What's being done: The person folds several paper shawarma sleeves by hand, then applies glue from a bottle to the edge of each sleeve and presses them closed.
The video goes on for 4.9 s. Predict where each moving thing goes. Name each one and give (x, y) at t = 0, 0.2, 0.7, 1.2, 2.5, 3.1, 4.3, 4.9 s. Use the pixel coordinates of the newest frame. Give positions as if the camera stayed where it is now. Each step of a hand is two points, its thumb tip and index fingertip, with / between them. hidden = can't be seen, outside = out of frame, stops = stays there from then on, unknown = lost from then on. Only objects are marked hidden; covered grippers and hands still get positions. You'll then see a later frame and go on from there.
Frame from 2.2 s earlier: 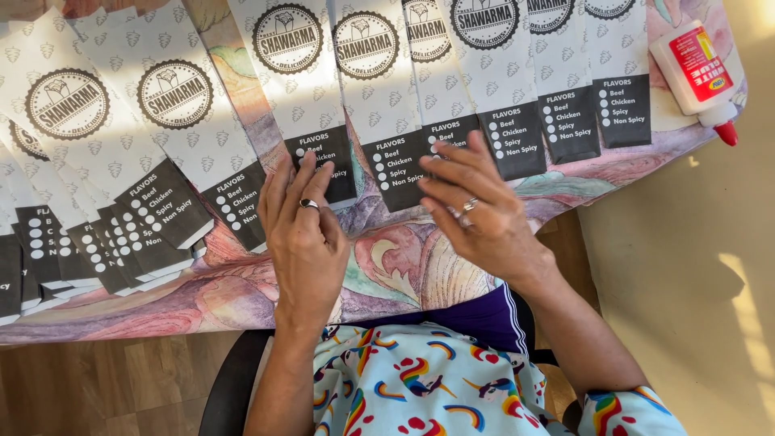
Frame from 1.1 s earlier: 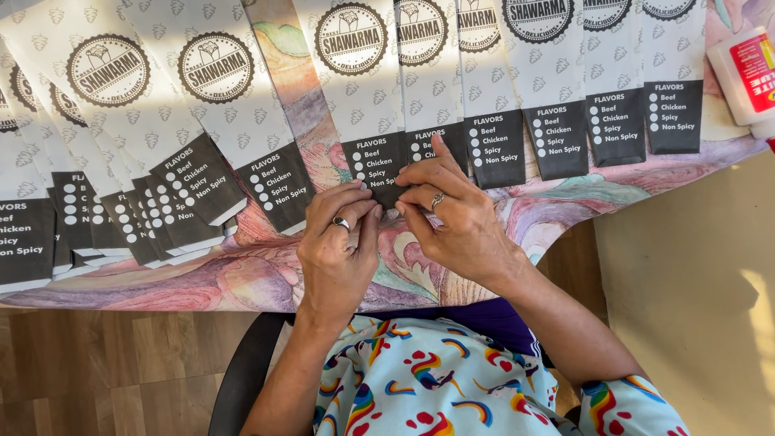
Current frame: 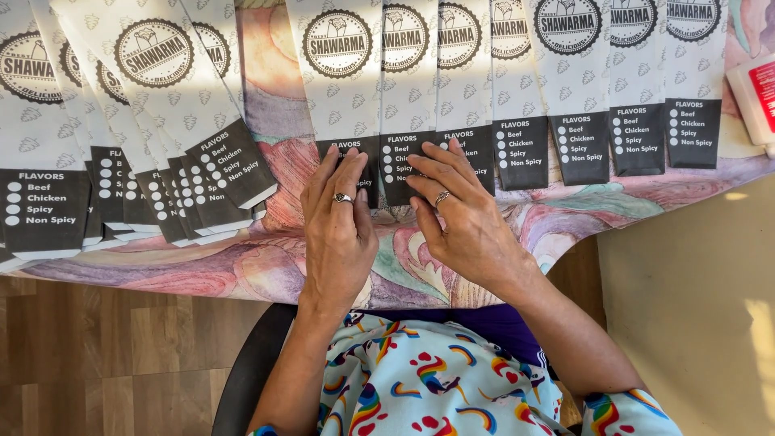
paper shawarma sleeve: (180, 87) (180, 87) (180, 87) (180, 87) (276, 95) (275, 98) (269, 101) (269, 101)
paper shawarma sleeve: hidden hidden hidden hidden (194, 102) (194, 102) (188, 104) (43, 86)
pile of paper shawarma sleeves: (109, 139) (109, 139) (109, 139) (109, 139) (109, 139) (109, 139) (109, 139) (27, 141)
left hand: (361, 192)/(365, 157) (370, 191)/(368, 166) (350, 219)/(348, 213) (340, 203)/(344, 199) (297, 224)/(292, 215) (288, 210)/(286, 212) (244, 178)/(222, 161) (114, 145)/(96, 130)
right hand: (415, 196)/(406, 181) (416, 197)/(407, 180) (365, 214)/(372, 209) (375, 201)/(373, 199) (319, 223)/(318, 216) (308, 210)/(316, 212) (322, 210)/(315, 209) (315, 209)/(312, 207)

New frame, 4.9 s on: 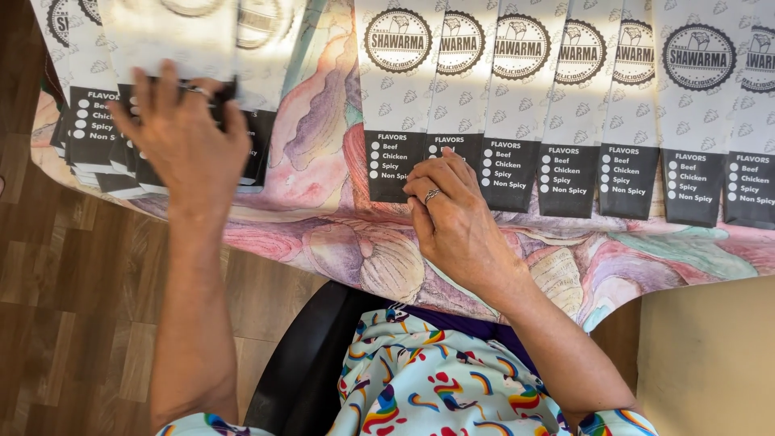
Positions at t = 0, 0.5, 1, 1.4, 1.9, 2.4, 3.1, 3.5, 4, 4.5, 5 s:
paper shawarma sleeve: (188, 36) (256, 56) (329, 76) (330, 77) (327, 84) (334, 84) (345, 87) stops
paper shawarma sleeve: hidden (252, 63) (252, 63) (252, 63) (252, 63) (252, 63) (201, 40) (185, 31) (281, 76) (268, 80) (260, 82)
pile of paper shawarma sleeves: (151, 85) (134, 80) (134, 91) (134, 91) (134, 91) (134, 91) (117, 83) (118, 78) (144, 96) stops
left hand: (230, 102)/(218, 85) (131, 68)/(142, 86) (336, 161)/(346, 121) (324, 180)/(320, 173) (316, 196)/(319, 190) (314, 184)/(325, 175) (221, 90)/(201, 69) (189, 64)/(192, 47) (288, 147)/(287, 110) (270, 177)/(266, 176) (261, 191)/(260, 189)
right hand: (411, 195)/(408, 192) (421, 201)/(396, 185) (424, 198)/(399, 182) (397, 191)/(382, 182) (341, 196)/(348, 196) (361, 187)/(356, 191) (365, 189)/(356, 193) (368, 190)/(338, 180) (367, 194)/(340, 181) (326, 193)/(324, 190) (289, 189)/(296, 200)

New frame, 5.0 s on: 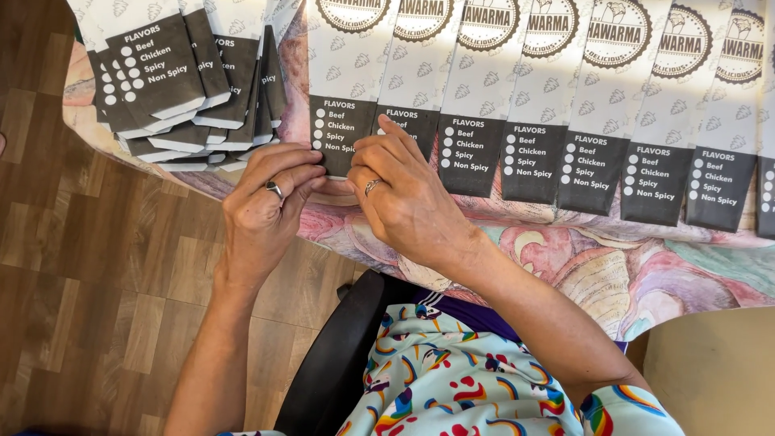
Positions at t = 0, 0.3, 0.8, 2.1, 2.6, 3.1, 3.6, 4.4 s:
left hand: (322, 173)/(322, 170) (318, 158)/(319, 165) (308, 166)/(326, 155) outside outside outside outside outside
right hand: (353, 172)/(359, 185) (355, 165)/(359, 178) (371, 194)/(343, 172) outside outside outside outside outside

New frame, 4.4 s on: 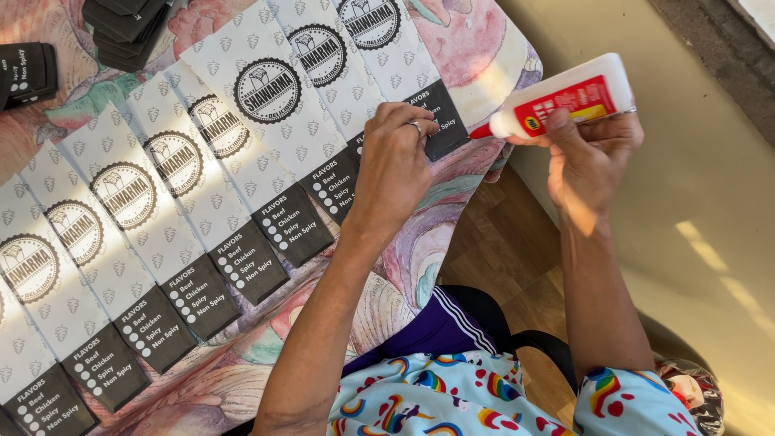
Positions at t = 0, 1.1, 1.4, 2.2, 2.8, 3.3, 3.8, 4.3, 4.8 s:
white glue bottle with red cap: (561, 102) (508, 133) (452, 154) (435, 168) (451, 164) (422, 178) (420, 189) (333, 229) (361, 209)
left hand: (418, 137)/(436, 131) (399, 184)/(395, 174) (384, 177)/(395, 172) (358, 221)/(349, 200) (354, 219)/(348, 200) (339, 209)/(352, 197) (304, 248)/(299, 243) (311, 272)/(297, 246) (302, 248)/(300, 243)
right hand: (552, 111)/(568, 91) (498, 149)/(528, 110) (445, 168)/(465, 129) (424, 187)/(443, 142) (447, 181)/(463, 139) (419, 193)/(432, 157) (414, 207)/(433, 160) (340, 250)/(347, 212) (359, 230)/(369, 190)

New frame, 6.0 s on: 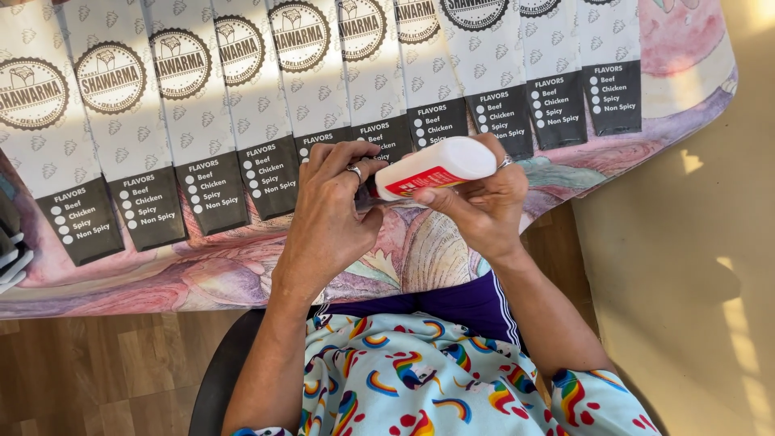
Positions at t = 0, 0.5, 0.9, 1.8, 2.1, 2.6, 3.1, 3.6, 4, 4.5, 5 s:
white glue bottle with red cap: (434, 170) (500, 161) (494, 162) (493, 159) (407, 177) (439, 162) (390, 180) (462, 158) (381, 175) (324, 190) (354, 183)
left hand: (378, 211)/(387, 171) (396, 195)/(387, 173) (390, 188)/(389, 171) (322, 186)/(326, 182) (325, 219)/(321, 193) (327, 210)/(324, 194) (308, 202)/(324, 196) (306, 209)/(330, 194) (279, 220)/(274, 209) (275, 238)/(270, 210) (275, 217)/(274, 211)
right hand: (430, 194)/(452, 156) (490, 179)/(521, 139) (486, 182)/(514, 143) (487, 182)/(518, 138) (398, 199)/(420, 162) (435, 179)/(456, 138) (385, 201)/(406, 162) (454, 176)/(482, 136) (376, 193)/(396, 152) (323, 210)/(339, 171) (347, 204)/(369, 166)

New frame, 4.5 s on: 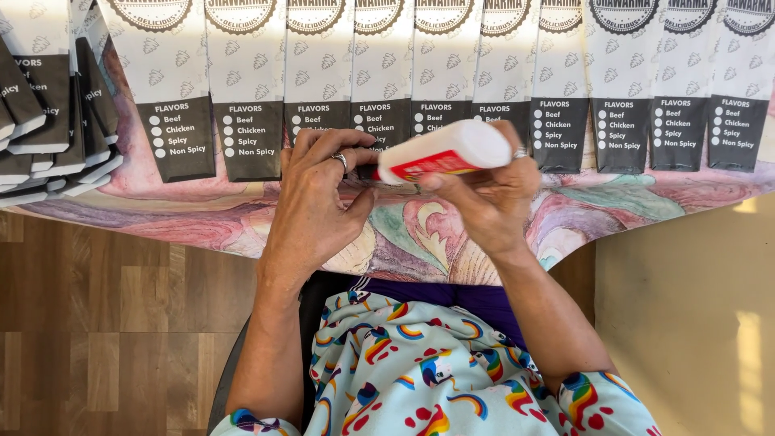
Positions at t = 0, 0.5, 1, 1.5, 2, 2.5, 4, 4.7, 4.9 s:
white glue bottle with red cap: (441, 155) (470, 155) (501, 155) (405, 152) (404, 147) (374, 152) (338, 143) (332, 147) (351, 135)
left hand: (373, 194)/(380, 164) (377, 173)/(382, 166) (351, 172)/(383, 164) (315, 184)/(316, 164) (313, 193)/(315, 164) (300, 177)/(316, 165) (242, 184)/(234, 164) (211, 185)/(236, 167) (164, 178)/(175, 162)
right hand: (434, 176)/(462, 139) (457, 175)/(491, 141) (491, 175)/(526, 138) (406, 173)/(433, 134) (404, 168)/(428, 126) (380, 174)/(407, 136) (330, 178)/(342, 138) (336, 169)/(351, 120) (352, 156)/(370, 107)

